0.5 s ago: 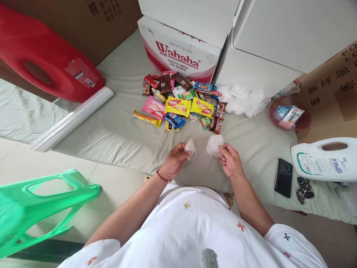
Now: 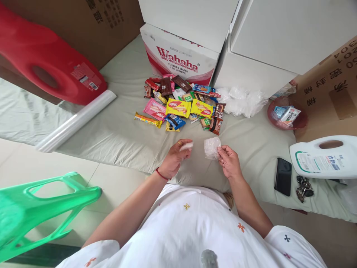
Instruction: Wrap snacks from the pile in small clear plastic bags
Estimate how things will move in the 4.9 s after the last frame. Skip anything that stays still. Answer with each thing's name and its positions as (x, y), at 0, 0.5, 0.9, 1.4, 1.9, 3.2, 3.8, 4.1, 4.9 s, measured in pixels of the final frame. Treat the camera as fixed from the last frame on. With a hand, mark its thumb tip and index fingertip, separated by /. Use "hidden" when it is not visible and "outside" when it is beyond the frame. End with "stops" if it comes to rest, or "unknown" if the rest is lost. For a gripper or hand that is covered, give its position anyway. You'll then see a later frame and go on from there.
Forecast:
clear plastic sheet: (212, 147) (225, 147) (216, 146) (214, 151) (209, 152) (210, 158) (210, 154) (218, 151) (201, 155)
left hand: (192, 150)/(191, 143) (223, 117)/(220, 111) (217, 158)/(217, 149) (213, 149)/(212, 151) (201, 146)/(198, 149) (204, 151)/(200, 149) (209, 152)/(209, 155) (199, 151)/(194, 154) (180, 136)/(177, 138)
right hand: (218, 147)/(219, 151) (229, 152)/(230, 152) (221, 149)/(221, 150) (217, 153)/(217, 148) (227, 151)/(223, 153) (220, 155)/(218, 154) (222, 151)/(219, 155) (239, 147)/(236, 153) (226, 151)/(226, 150)

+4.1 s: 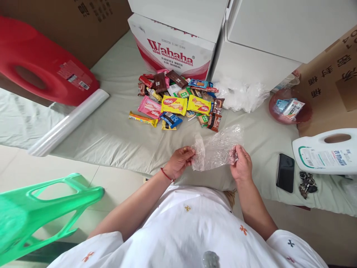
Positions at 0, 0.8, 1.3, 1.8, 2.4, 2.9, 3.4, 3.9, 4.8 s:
clear plastic sheet: (216, 149) (199, 154) (203, 145) (208, 147) (189, 151) (188, 146) (198, 154) (202, 150) (196, 154)
left hand: (196, 150)/(191, 153) (176, 134)/(174, 137) (178, 131)/(175, 137) (192, 148)/(194, 150) (178, 146)/(176, 149) (178, 136)/(176, 139) (157, 146)/(156, 147) (196, 151)/(196, 151) (167, 148)/(169, 155)
right hand: (238, 144)/(235, 150) (224, 149)/(225, 147) (240, 152)/(238, 151) (211, 132)/(210, 118) (197, 144)/(197, 144) (201, 148)/(200, 148) (225, 170)/(220, 167) (207, 152)/(206, 150) (218, 130)/(218, 135)

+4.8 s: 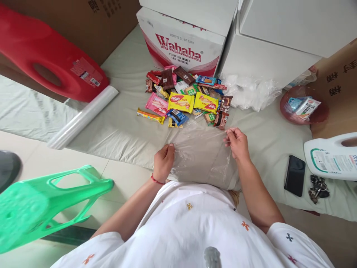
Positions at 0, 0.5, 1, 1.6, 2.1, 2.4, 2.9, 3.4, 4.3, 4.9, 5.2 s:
clear plastic sheet: (202, 153) (204, 154) (203, 153) (204, 156) (204, 156) (204, 156) (204, 156) (204, 156) (201, 158) (203, 162) (203, 163)
yellow wafer packet: (206, 103) (206, 103) (206, 103) (206, 103) (200, 89) (175, 100) (191, 110) (198, 148) (200, 147) (199, 148) (201, 150)
yellow wafer packet: (181, 102) (181, 102) (181, 102) (181, 102) (181, 102) (174, 103) (191, 113) (198, 149) (200, 148) (199, 149) (201, 151)
left hand: (173, 145)/(175, 152) (186, 132)/(176, 126) (171, 127)/(168, 124) (190, 143)/(192, 133) (190, 144)/(192, 133) (190, 144)/(192, 134) (189, 142)/(191, 132) (186, 141)/(189, 130) (187, 138)/(185, 122) (183, 145)/(190, 145) (179, 160)/(181, 162)
right hand: (225, 129)/(224, 134) (225, 133)/(224, 136) (229, 133)/(227, 137) (221, 113)/(221, 104) (197, 104)/(204, 86) (180, 112)/(179, 94) (198, 124)/(192, 103) (206, 156)/(199, 138) (199, 128)/(197, 128) (207, 149)/(203, 149) (208, 160)/(202, 155)

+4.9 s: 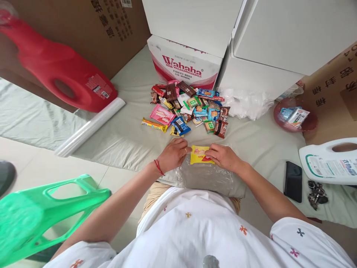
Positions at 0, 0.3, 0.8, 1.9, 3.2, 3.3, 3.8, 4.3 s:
clear plastic sheet: (205, 168) (205, 170) (206, 170) (204, 161) (200, 156) (201, 156) (196, 155) (195, 156)
left hand: (186, 152)/(193, 152) (181, 167)/(184, 169) (201, 163)/(210, 160) (192, 158)/(202, 157) (198, 146)/(194, 130) (199, 149)/(196, 130) (177, 150)/(178, 154) (182, 159)/(186, 152)
right hand: (208, 156)/(204, 156) (209, 167)/(204, 161) (211, 162)/(204, 161) (209, 149)/(207, 149) stops

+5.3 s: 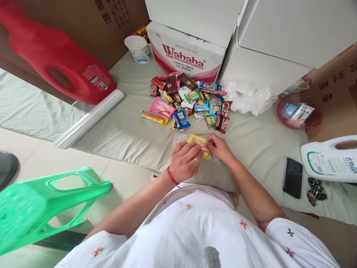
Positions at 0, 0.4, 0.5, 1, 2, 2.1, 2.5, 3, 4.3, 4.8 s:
clear plastic sheet: (201, 147) (212, 153) (213, 153) (214, 153) (195, 149) (195, 150) (198, 150) (200, 147) (208, 148) (203, 148)
yellow wafer packet: (201, 145) (208, 151) (208, 151) (208, 151) (197, 149) (196, 150) (198, 150) (200, 147) (208, 148) (203, 148)
yellow wafer packet: (201, 145) (208, 151) (208, 151) (208, 151) (197, 149) (196, 150) (198, 150) (200, 147) (208, 148) (203, 148)
left hand: (196, 153)/(202, 147) (207, 149)/(209, 139) (207, 149)/(209, 139) (207, 150)/(207, 141) (182, 151)/(182, 152) (183, 151)/(181, 154) (197, 143)/(195, 141) (196, 138)/(197, 139) (207, 153)/(207, 143) (203, 140)/(198, 137)
right hand: (206, 144)/(207, 144) (223, 146)/(224, 147) (227, 143)/(227, 143) (220, 148)/(223, 149) (192, 163)/(189, 148) (194, 163)/(189, 150) (198, 162)/(191, 151) (196, 163)/(192, 151) (225, 151)/(221, 146) (207, 148)/(203, 145)

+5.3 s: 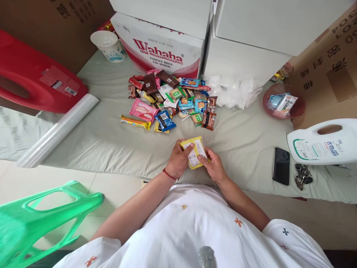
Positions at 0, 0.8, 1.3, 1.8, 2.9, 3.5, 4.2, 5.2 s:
wrapped blue and white snack bundle: (285, 104) (285, 104) (281, 82) (279, 84) stops
clear plastic sheet: (195, 152) (279, 99) (275, 81) stops
yellow wafer packet: (195, 152) (279, 99) (275, 81) stops
yellow wafer packet: (195, 152) (279, 99) (275, 81) stops
red plastic bowl: (283, 104) (283, 104) (278, 88) stops
clear plastic sheet: hidden hidden hidden hidden (200, 143) (197, 140) (177, 141) (186, 151)
left hand: (195, 143)/(188, 142) (163, 158)/(160, 157) (162, 163)/(165, 162) (156, 166)/(165, 165) (197, 145)/(199, 144) (177, 141)/(172, 143) (181, 147)/(176, 152) (162, 148)/(166, 151)
right hand: (198, 156)/(198, 148) (296, 119)/(295, 121) (302, 90)/(288, 92) unknown

